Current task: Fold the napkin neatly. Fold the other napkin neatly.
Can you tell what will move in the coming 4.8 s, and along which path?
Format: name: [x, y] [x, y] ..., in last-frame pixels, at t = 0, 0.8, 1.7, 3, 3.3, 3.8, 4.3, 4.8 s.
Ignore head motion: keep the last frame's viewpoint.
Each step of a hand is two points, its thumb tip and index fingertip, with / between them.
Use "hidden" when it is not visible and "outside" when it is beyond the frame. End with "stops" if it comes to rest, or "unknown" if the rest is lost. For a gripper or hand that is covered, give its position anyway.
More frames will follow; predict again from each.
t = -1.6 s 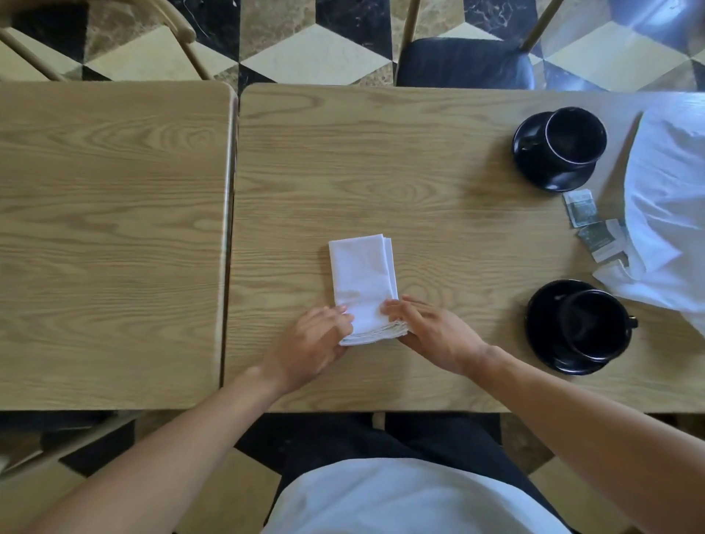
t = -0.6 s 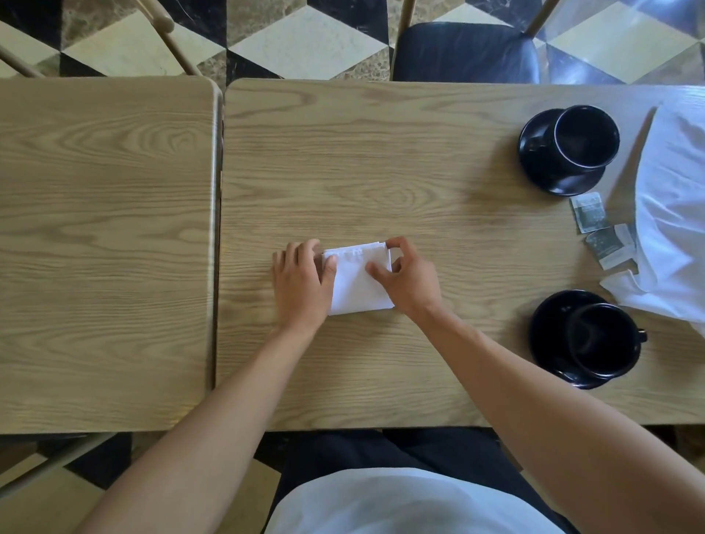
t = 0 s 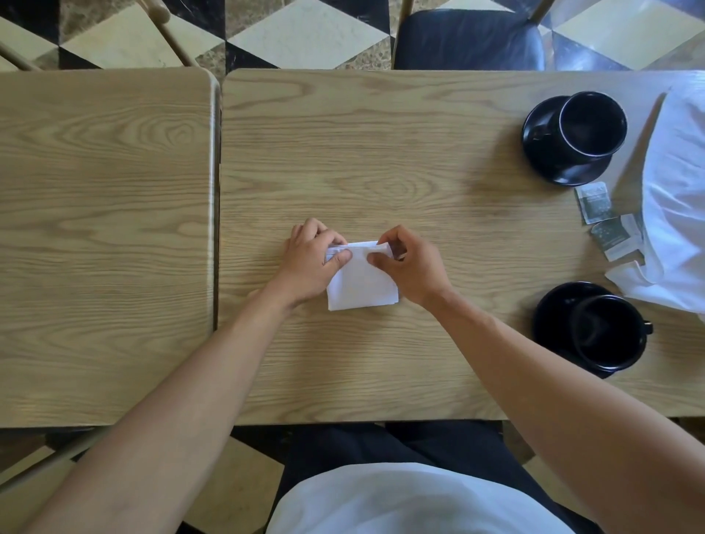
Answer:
white cloth napkin: [362, 275] [366, 272] [362, 273] [449, 170] [468, 143] [458, 139] [462, 144] [462, 144]
left hand: [346, 251]/[342, 247] [357, 273]/[356, 245] [335, 274]/[316, 246] [425, 166]/[424, 168] [444, 149]/[436, 130] [436, 168]/[427, 135] [466, 231]/[447, 195] [625, 293]/[585, 256]
right hand: [370, 256]/[380, 247] [375, 260]/[379, 235] [386, 275]/[395, 246] [475, 167]/[468, 172] [498, 141]/[498, 137] [472, 171]/[485, 141] [492, 252]/[509, 221] [687, 293]/outside

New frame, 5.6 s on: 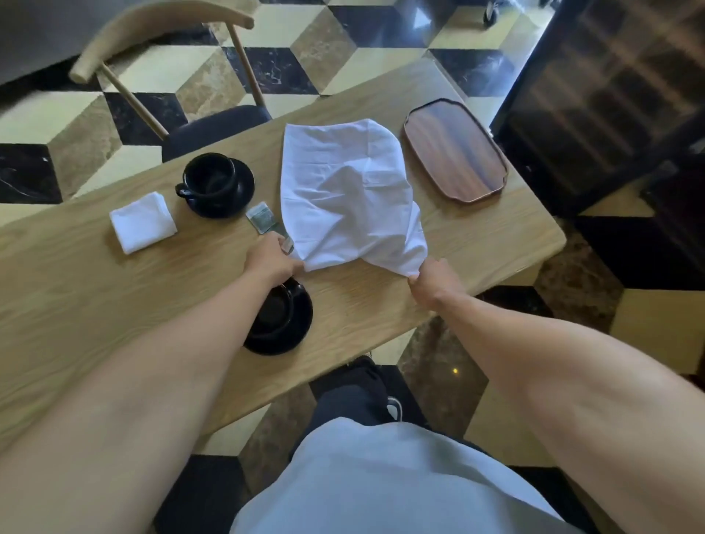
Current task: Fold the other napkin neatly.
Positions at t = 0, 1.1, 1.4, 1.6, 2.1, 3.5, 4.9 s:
white cloth napkin: [350, 196] [355, 136] [356, 80] [361, 80] outside [414, 208] [407, 207]
left hand: [304, 266]/[285, 246] [268, 132]/[269, 116] [294, 102]/[280, 66] [264, 38]/[268, 53] outside [342, 199]/[348, 225] [382, 210]/[357, 201]
right hand: [415, 276]/[424, 275] [480, 52]/[478, 46] outside outside outside [506, 112]/[506, 125] [410, 183]/[402, 168]

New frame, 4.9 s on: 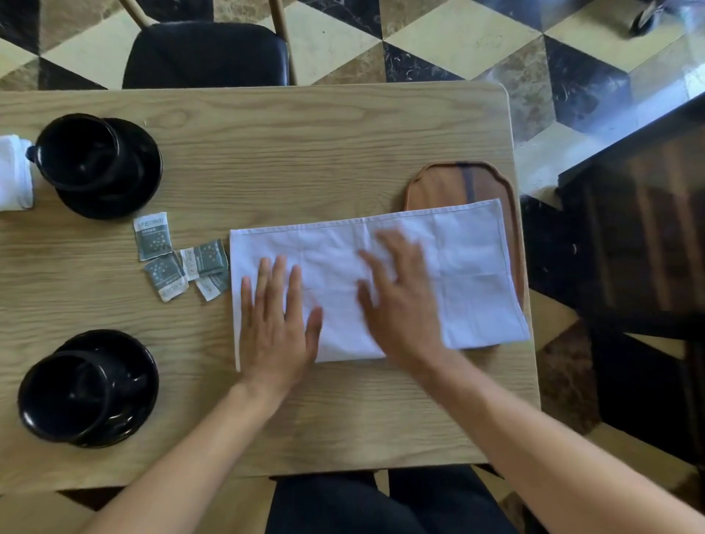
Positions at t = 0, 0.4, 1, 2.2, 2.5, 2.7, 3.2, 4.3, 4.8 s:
white cloth napkin: [372, 284] [373, 285] [372, 287] [412, 333] [389, 315] [363, 309] [304, 302] stops
left hand: [309, 306]/[286, 274] [304, 356]/[274, 315] [311, 362]/[274, 315] [508, 276]/[495, 277] [482, 225]/[479, 231] [407, 222]/[412, 188] [242, 245]/[249, 232] [303, 337]/[275, 291] [307, 294]/[281, 254]
right hand: [362, 291]/[364, 261] [338, 367]/[339, 320] [464, 355]/[483, 302] [522, 346]/[527, 344] [476, 355]/[483, 345] [419, 355]/[417, 344] [268, 372]/[254, 359] [324, 326]/[353, 282] [321, 282]/[349, 239]

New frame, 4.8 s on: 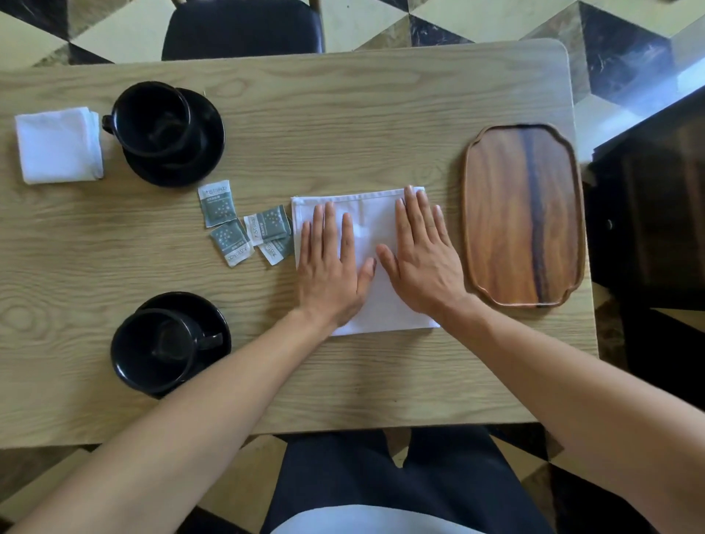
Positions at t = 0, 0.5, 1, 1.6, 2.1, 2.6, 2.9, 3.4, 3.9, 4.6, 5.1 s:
white cloth napkin: [363, 261] [364, 262] [365, 262] [366, 269] [367, 278] [368, 290] [366, 288] [366, 291] [368, 288] [370, 274] [364, 261]
left hand: [367, 258]/[340, 220] [361, 275]/[341, 243] [310, 339]/[307, 338] [301, 333]/[302, 336] [314, 334]/[314, 325] [336, 378]/[336, 328] [409, 330]/[397, 284] [331, 357]/[307, 308] [405, 376]/[390, 328] [316, 326]/[311, 317] [292, 267]/[287, 289]
right hand: [383, 246]/[407, 204] [390, 255]/[397, 227] [439, 326]/[426, 316] [440, 317]/[438, 317] [452, 307]/[439, 299] [444, 339]/[423, 318] [448, 350]/[421, 323] [447, 357]/[425, 325] [438, 329]/[435, 324] [438, 325]/[433, 294] [427, 246]/[433, 249]

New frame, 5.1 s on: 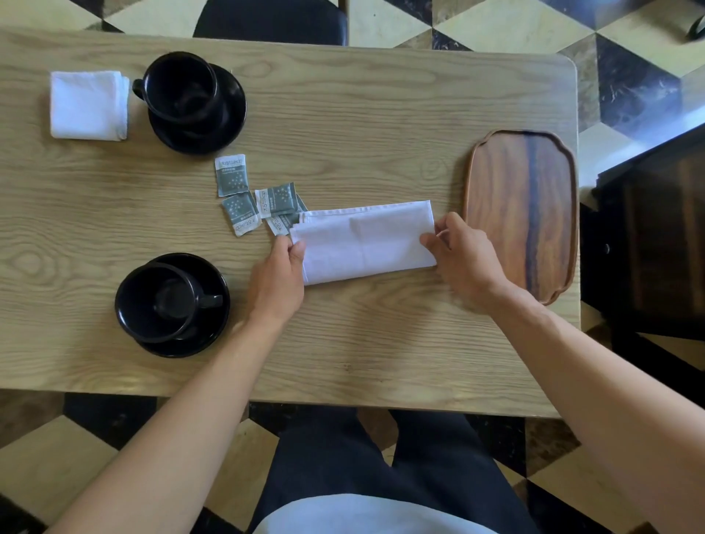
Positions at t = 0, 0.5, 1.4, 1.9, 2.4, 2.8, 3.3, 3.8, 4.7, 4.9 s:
white cloth napkin: [365, 242] [365, 238] [367, 239] [366, 240] [389, 258] [394, 277] [375, 282] [373, 268] [369, 262] [370, 263]
left hand: [296, 240]/[288, 261] [304, 222]/[292, 236] [373, 254]/[357, 214] [367, 283]/[358, 246] [391, 315]/[386, 273] [356, 314]/[366, 305] [344, 309]/[345, 300] [339, 301]/[344, 301] [338, 262]/[331, 282] [340, 263]/[326, 269]
right hand: [426, 234]/[432, 238] [432, 225]/[436, 232] [382, 247]/[391, 207] [402, 221]/[404, 202] [435, 265]/[430, 244] [460, 318]/[429, 296] [417, 319]/[402, 298] [404, 305]/[405, 299] [397, 254]/[409, 275] [406, 245]/[417, 250]

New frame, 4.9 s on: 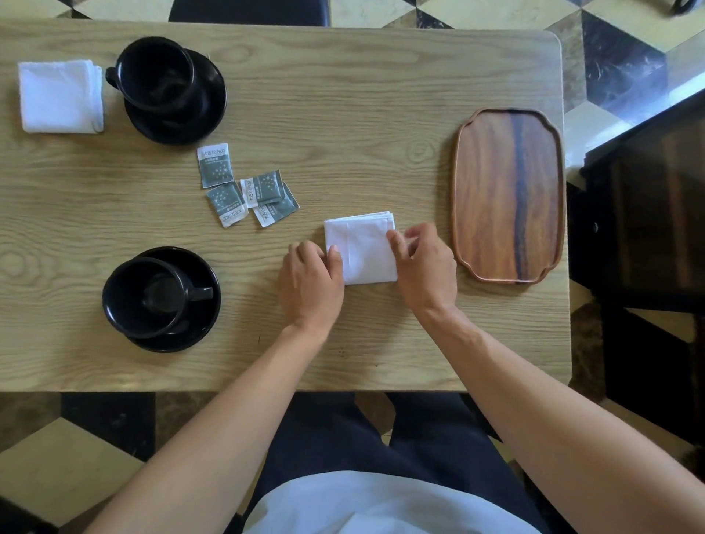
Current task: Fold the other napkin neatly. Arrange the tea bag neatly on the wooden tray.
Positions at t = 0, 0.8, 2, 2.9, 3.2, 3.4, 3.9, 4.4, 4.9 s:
white cloth napkin: [360, 249] [361, 249] [301, 306] stops
green and white tea bag: [262, 188] [262, 188] [262, 188] [262, 188] [262, 188] [265, 186] [278, 191] [293, 195] [345, 203]
green and white tea bag: [278, 209] [278, 209] [278, 209] [278, 209] [278, 209] [278, 209] [272, 213] [277, 207] [302, 212]
left hand: [330, 250]/[316, 257] [356, 252]/[332, 217] [270, 301]/[263, 317] [282, 289]/[280, 274] [240, 204]/[251, 188] [251, 206]/[250, 204] [253, 213]/[263, 207] [273, 207]/[275, 215] [290, 204]/[290, 213]
right hand: [395, 229]/[407, 234] [380, 244]/[395, 207] [319, 298]/[340, 285] [314, 268]/[318, 272] [282, 208]/[279, 199] [275, 189]/[265, 166] [282, 208]/[297, 193] [294, 204]/[294, 220] [346, 209]/[336, 212]

